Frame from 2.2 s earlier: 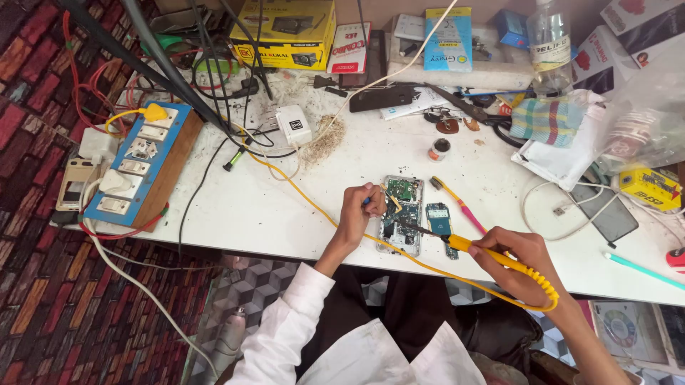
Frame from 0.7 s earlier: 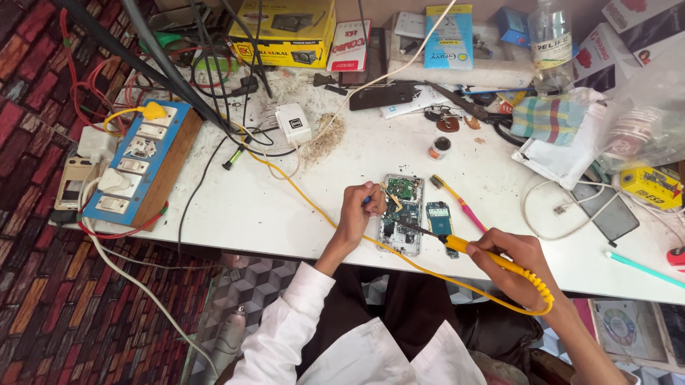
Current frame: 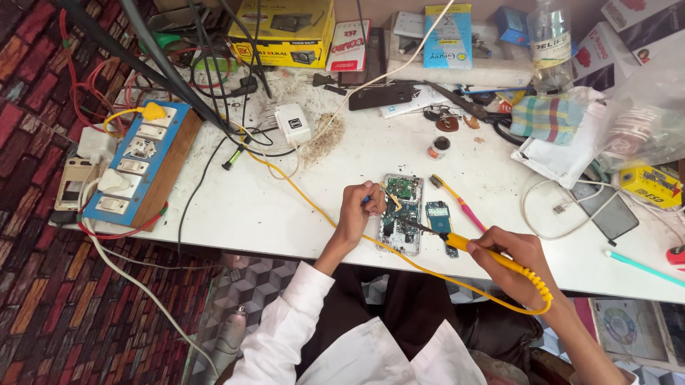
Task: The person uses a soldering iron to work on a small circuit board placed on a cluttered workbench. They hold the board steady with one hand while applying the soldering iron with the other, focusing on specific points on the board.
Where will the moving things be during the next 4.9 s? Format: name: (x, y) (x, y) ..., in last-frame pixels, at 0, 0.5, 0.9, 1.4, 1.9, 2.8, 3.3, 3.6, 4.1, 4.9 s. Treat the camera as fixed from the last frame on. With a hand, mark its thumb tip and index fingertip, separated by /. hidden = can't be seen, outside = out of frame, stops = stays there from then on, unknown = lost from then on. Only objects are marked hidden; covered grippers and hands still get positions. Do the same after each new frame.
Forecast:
yellow soldering iron: (460, 243) (458, 244) (457, 245) (458, 244) (458, 243) (459, 242) (457, 244) (458, 245) (460, 241) (475, 235)
right hand: (471, 248)/(480, 252) (469, 249)/(479, 252) (469, 250)/(478, 252) (470, 249)/(481, 253) (469, 248)/(480, 252) (470, 246)/(479, 248) (467, 248)/(476, 252) (467, 249)/(476, 253) (470, 247)/(477, 251) (487, 239)/(496, 243)

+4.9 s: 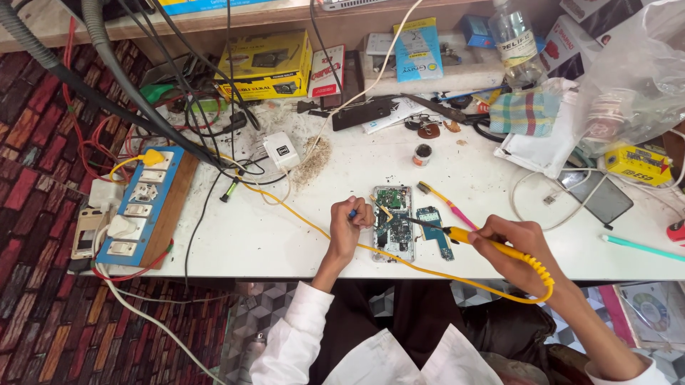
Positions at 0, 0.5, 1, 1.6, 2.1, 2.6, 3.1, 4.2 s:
yellow soldering iron: (461, 235) (463, 237) (463, 238) (461, 237) (459, 239) (461, 239) (456, 240) (447, 246)
right hand: (472, 238)/(482, 241) (475, 241)/(485, 242) (476, 242)/(486, 244) (473, 242)/(483, 244) (468, 246)/(478, 248) (474, 246)/(481, 245) (468, 243)/(476, 245) (458, 250)/(466, 251)

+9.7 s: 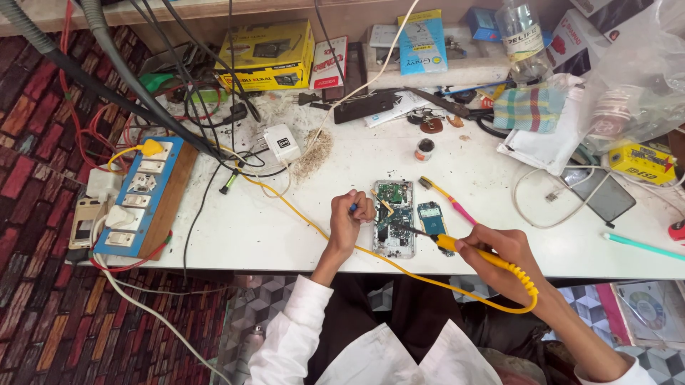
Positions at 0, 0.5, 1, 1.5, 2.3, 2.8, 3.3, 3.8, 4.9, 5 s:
yellow soldering iron: (449, 243) (449, 242) (447, 244) (450, 240) (448, 243) (450, 242) (447, 245) (448, 242) (461, 236) (463, 237)
right hand: (460, 246)/(469, 250) (458, 246)/(466, 249) (456, 247)/(466, 250) (462, 245)/(467, 246) (460, 248)/(467, 250) (461, 246)/(469, 249) (458, 254)/(462, 252) (457, 244)/(467, 248) (470, 241)/(482, 244) (470, 242)/(483, 244)

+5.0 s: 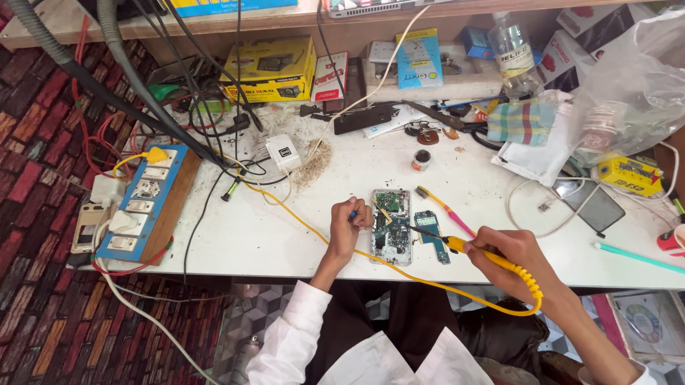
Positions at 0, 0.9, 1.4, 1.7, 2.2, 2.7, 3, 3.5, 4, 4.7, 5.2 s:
yellow soldering iron: (460, 245) (458, 246) (459, 244) (461, 241) (462, 239) (453, 243) (445, 246) stops
right hand: (467, 249)/(480, 251) (466, 250)/(479, 254) (469, 248)/(480, 250) (471, 242)/(484, 251) (477, 237)/(481, 245) (463, 242)/(472, 251) (455, 245)/(464, 254) stops

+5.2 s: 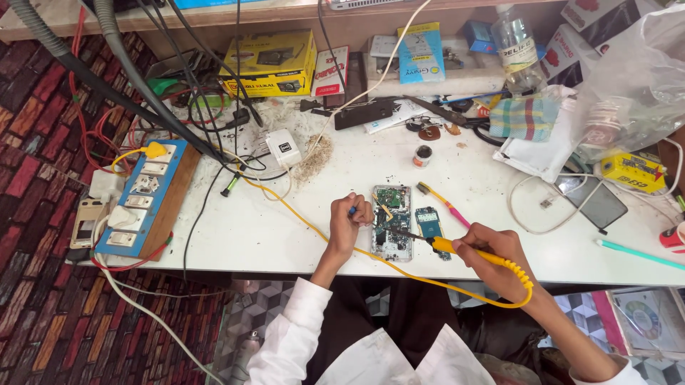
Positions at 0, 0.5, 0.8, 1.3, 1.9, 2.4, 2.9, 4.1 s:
yellow soldering iron: (446, 246) (447, 245) (447, 245) (449, 243) (449, 244) (464, 235) (461, 239) (459, 240)
right hand: (456, 245)/(467, 253) (457, 244)/(467, 252) (456, 244)/(467, 252) (458, 242)/(467, 251) (460, 243)/(469, 252) (476, 234)/(488, 242) (472, 238)/(485, 245) (469, 243)/(480, 248)

